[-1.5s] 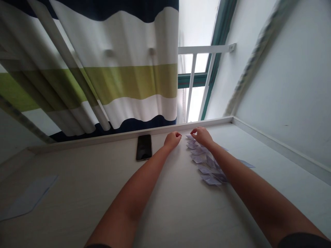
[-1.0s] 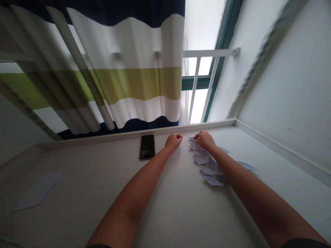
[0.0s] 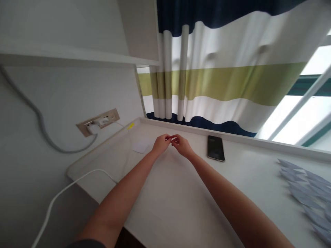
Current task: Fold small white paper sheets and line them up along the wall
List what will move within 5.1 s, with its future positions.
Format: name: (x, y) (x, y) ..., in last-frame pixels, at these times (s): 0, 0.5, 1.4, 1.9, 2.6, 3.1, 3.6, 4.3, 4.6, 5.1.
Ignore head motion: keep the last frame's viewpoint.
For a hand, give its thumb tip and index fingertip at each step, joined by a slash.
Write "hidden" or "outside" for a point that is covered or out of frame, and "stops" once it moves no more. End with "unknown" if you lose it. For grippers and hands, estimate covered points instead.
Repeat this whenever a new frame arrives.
small white paper sheet: (141, 145) (148, 144) (150, 138) (201, 141) (231, 181) (223, 187) (230, 192) stops
left hand: (171, 139)/(172, 140) (147, 146)/(146, 143) (143, 133)/(145, 134) (196, 141)/(193, 141) (221, 172)/(224, 169) (220, 185)/(219, 163) (231, 189)/(225, 181) (228, 184)/(223, 182) stops
right hand: (173, 142)/(170, 139) (155, 148)/(152, 144) (156, 139)/(157, 139) (207, 144)/(209, 144) (244, 183)/(238, 176) (229, 191)/(228, 181) (235, 190)/(236, 186) (231, 189)/(234, 188) (232, 190)/(234, 187) (237, 189)/(235, 188)

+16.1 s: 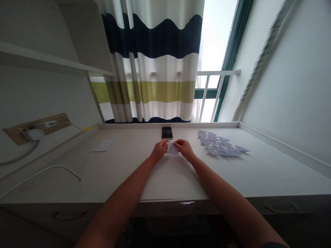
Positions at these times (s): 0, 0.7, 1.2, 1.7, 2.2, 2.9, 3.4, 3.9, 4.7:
right hand: (173, 144)/(173, 145) (172, 145)/(172, 145) (172, 144)/(173, 145) (171, 146)/(167, 147) (170, 147)/(166, 147) (172, 145)/(172, 146) stops

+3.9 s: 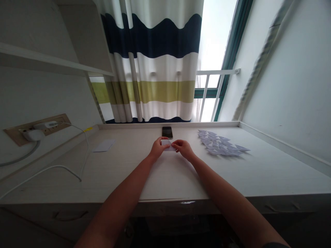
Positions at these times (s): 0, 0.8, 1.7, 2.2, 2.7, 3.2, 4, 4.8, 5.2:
left hand: (170, 146)/(168, 139) (171, 145)/(168, 139) (172, 143)/(171, 143) (173, 143)/(173, 145) (173, 146)/(172, 144) (173, 147)/(170, 145) (174, 147)/(171, 145) (175, 146)/(173, 150) (176, 147)/(172, 151)

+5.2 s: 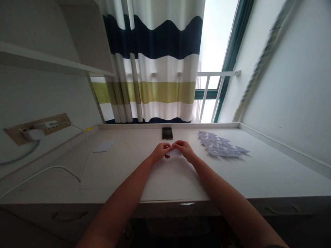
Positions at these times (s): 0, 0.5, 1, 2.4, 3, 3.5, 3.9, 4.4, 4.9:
small white paper sheet: (173, 152) (168, 147) (169, 147) (171, 143) stops
left hand: (176, 147)/(172, 151) (169, 142)/(169, 145) (170, 143)/(169, 146) (171, 142)/(171, 145) (168, 139)/(169, 144) (171, 146)/(172, 143) (171, 146)/(171, 140) (170, 144)/(170, 141) (170, 143)/(170, 142)
right hand: (172, 145)/(173, 147) (170, 150)/(170, 145) (172, 144)/(173, 146) (172, 142)/(174, 142) (174, 141)/(176, 141) (175, 141)/(175, 141) stops

